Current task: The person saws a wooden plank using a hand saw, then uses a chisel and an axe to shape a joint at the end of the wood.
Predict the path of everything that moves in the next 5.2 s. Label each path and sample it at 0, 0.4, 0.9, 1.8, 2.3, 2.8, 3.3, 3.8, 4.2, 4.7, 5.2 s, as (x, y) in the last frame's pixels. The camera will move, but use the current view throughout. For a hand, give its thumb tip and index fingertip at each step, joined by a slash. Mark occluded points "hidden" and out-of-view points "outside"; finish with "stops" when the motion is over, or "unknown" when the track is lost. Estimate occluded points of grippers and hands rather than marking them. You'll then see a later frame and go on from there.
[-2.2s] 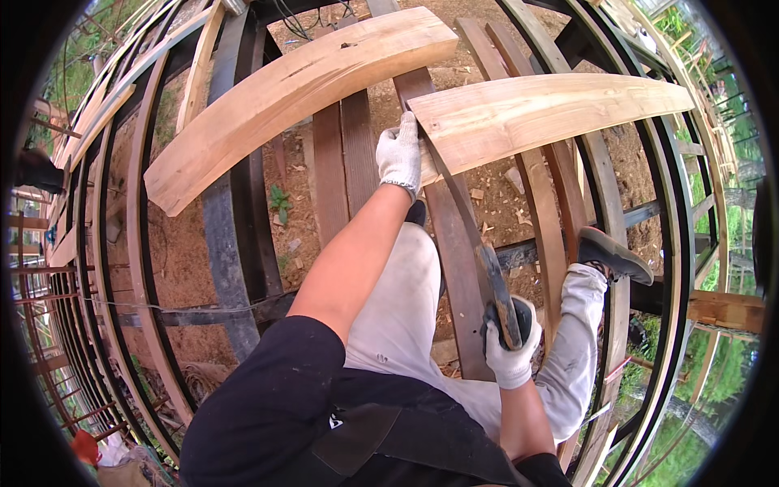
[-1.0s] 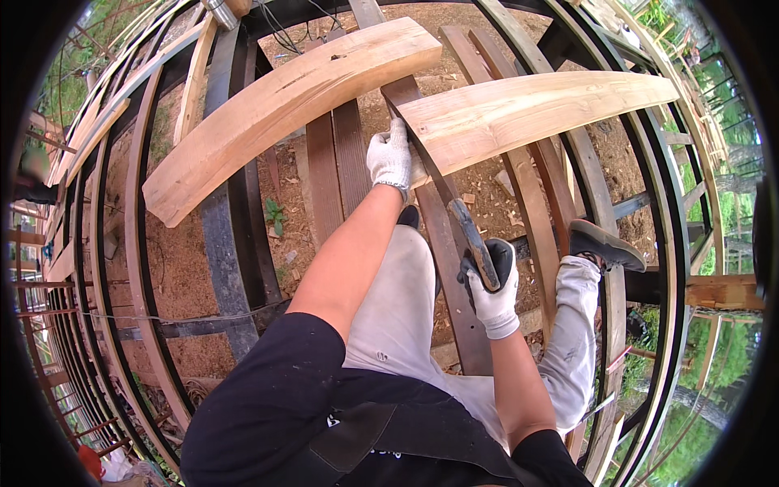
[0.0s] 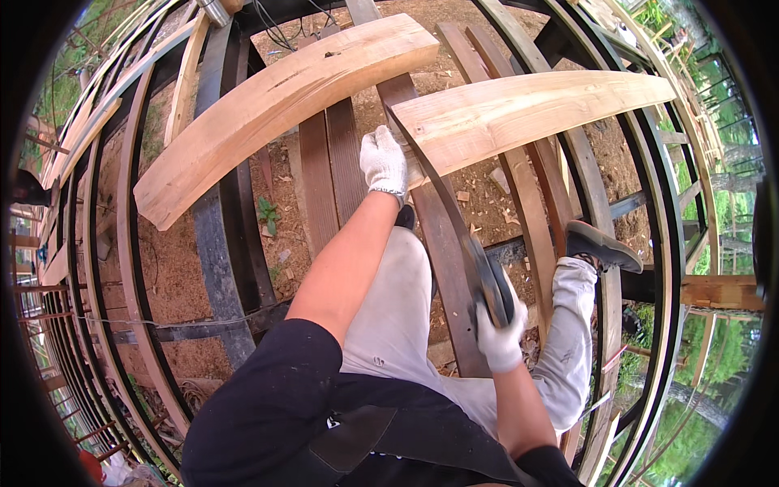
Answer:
hand saw with black handle: (464, 231) (457, 245) (470, 257) (460, 192) (465, 233) (440, 202) (442, 194) (432, 185) (426, 186) stops
left hand: (381, 126)/(384, 135) (367, 133)/(371, 141) (373, 132)/(379, 142) (413, 181)/(409, 181) (408, 173)/(370, 157) (382, 141)/(372, 147) (390, 145)/(390, 154) (386, 138)/(390, 150) stops
right hand: (478, 306)/(492, 268) (482, 321)/(492, 281) (492, 337)/(501, 302) (489, 261)/(493, 228) (494, 316)/(502, 286) (466, 270)/(478, 236) (462, 261)/(473, 225) (455, 254)/(466, 223) (452, 248)/(460, 216) stops

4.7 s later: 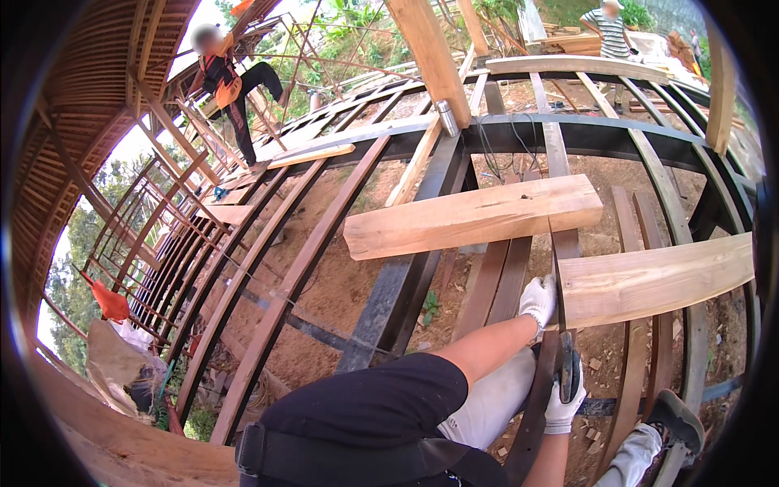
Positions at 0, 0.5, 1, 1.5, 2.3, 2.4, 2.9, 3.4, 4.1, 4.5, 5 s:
hand saw with black handle: (562, 319) (563, 318) (563, 319) (561, 319) (559, 316) (559, 317) (560, 320) (562, 351) (562, 331) (561, 333) (559, 364)
right hand: (557, 381)/(576, 357) (556, 381)/(576, 356) (555, 381)/(575, 357) (554, 383)/(575, 356) (556, 380)/(576, 349) (555, 379)/(574, 349) (555, 366)/(566, 350) (557, 410)/(569, 392) (554, 386)/(569, 369) (551, 390)/(566, 371) (548, 419)/(564, 399)

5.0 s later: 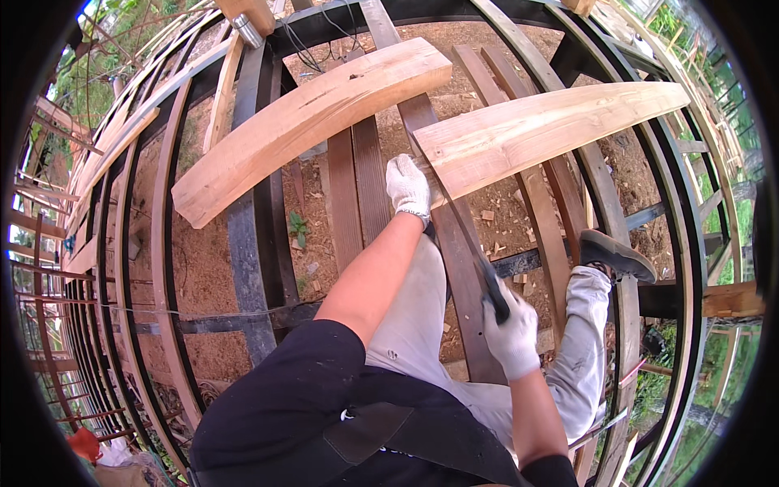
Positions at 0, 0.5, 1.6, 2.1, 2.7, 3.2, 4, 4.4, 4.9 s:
hand saw with black handle: (469, 243) (478, 251) (466, 199) (472, 231) (456, 205) (455, 200) (477, 254) (485, 262) (488, 270)
left hand: (404, 155)/(406, 160) (409, 158)/(413, 161) (410, 165)/(405, 162) (415, 163)/(413, 160) (413, 161)/(411, 160) (418, 163)/(415, 162) (413, 161)/(411, 159) (413, 171)/(409, 169) (416, 167)/(414, 165)
right hand: (486, 303)/(492, 277) (496, 312)/(503, 284) (503, 261)/(498, 227) (498, 297)/(502, 269) (476, 262)/(483, 238) (472, 258)/(478, 237) (501, 328)/(504, 298) (501, 335)/(510, 300) (509, 351)/(518, 322)

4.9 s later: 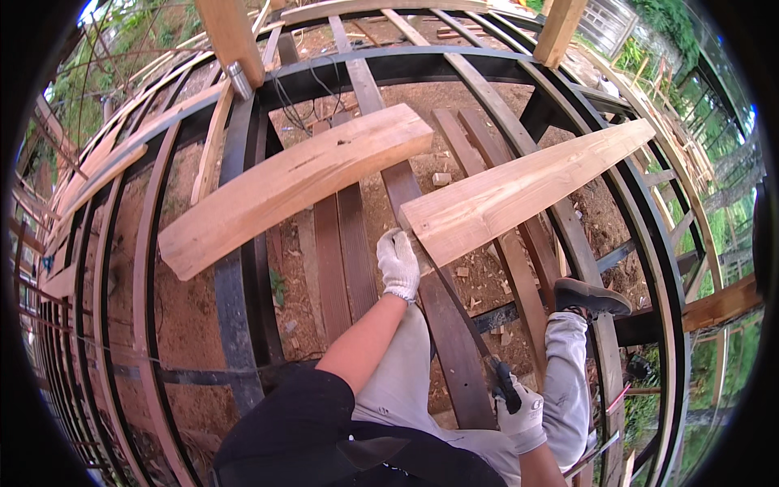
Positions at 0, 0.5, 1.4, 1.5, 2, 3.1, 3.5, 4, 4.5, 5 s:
hand saw with black handle: (471, 329) (467, 334) (453, 305) (464, 324) (434, 271) stops
left hand: (401, 237)/(398, 235) (398, 239)/(394, 236) (400, 237)/(397, 235) (398, 234)/(396, 232) (403, 231)/(396, 227) (423, 294)/(410, 288) stops
right hand: (495, 398)/(501, 372) (495, 397)/(497, 367) (480, 362)/(483, 336) (486, 381)/(489, 354) (459, 327)/(461, 299) (446, 317)/(456, 290) stops

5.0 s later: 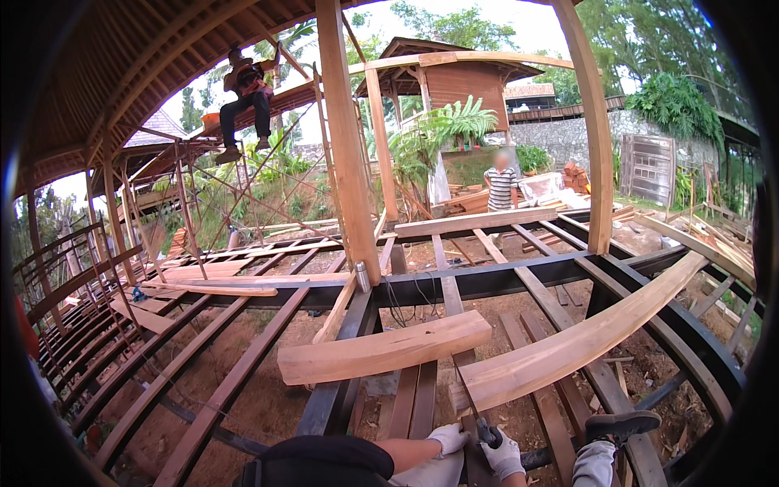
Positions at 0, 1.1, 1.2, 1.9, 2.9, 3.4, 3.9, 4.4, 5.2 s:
hand saw with black handle: (473, 408) (473, 406) (473, 405) (477, 412) (482, 418) (482, 427) (558, 421) hidden outside
left hand: (469, 433)/(459, 433) (470, 432)/(461, 431) (471, 432)/(461, 432) (469, 435)/(460, 434) (456, 388)/(455, 386) (454, 387)/(452, 383) (459, 387)/(458, 388) (445, 382)/(446, 382) (461, 406)/(460, 405)
right hand: (480, 445)/(492, 432) (480, 446)/(490, 437) (480, 446)/(490, 436) (479, 450)/(496, 431) (506, 478)/(508, 461) (501, 483)/(507, 468) outside/(597, 478) unknown

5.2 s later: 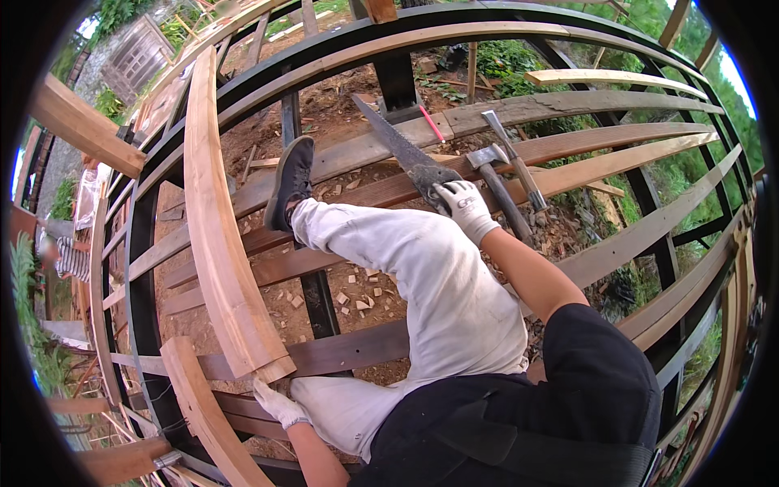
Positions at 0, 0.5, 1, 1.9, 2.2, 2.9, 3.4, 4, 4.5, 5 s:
wooden-handled chisel: (516, 162) (514, 148) (452, 183) (297, 453) (273, 421) (313, 415) (319, 442) (311, 468) (313, 437) (310, 467)
small axe with dark handle: (497, 185) (497, 185) hidden hidden (484, 180) (506, 166) (472, 176) (329, 387) (331, 399) (322, 426)
left hand: (257, 381)/(258, 376) (256, 393)/(251, 391) (358, 369)/(331, 349) (297, 437)/(312, 431) (268, 422)/(273, 402) (316, 417)/(329, 402) (321, 438)/(332, 423) (282, 446)/(285, 433) (295, 413)/(275, 397) (298, 451)/(289, 437)
right hand: (440, 206)/(436, 183) (528, 185)/(537, 164) (461, 211)/(446, 196) (352, 295)/(342, 281) (471, 195)/(470, 177) (508, 194)/(514, 159) (468, 206)/(469, 181) (351, 436)/(319, 413) (349, 459)/(333, 437) (354, 465)/(317, 453)

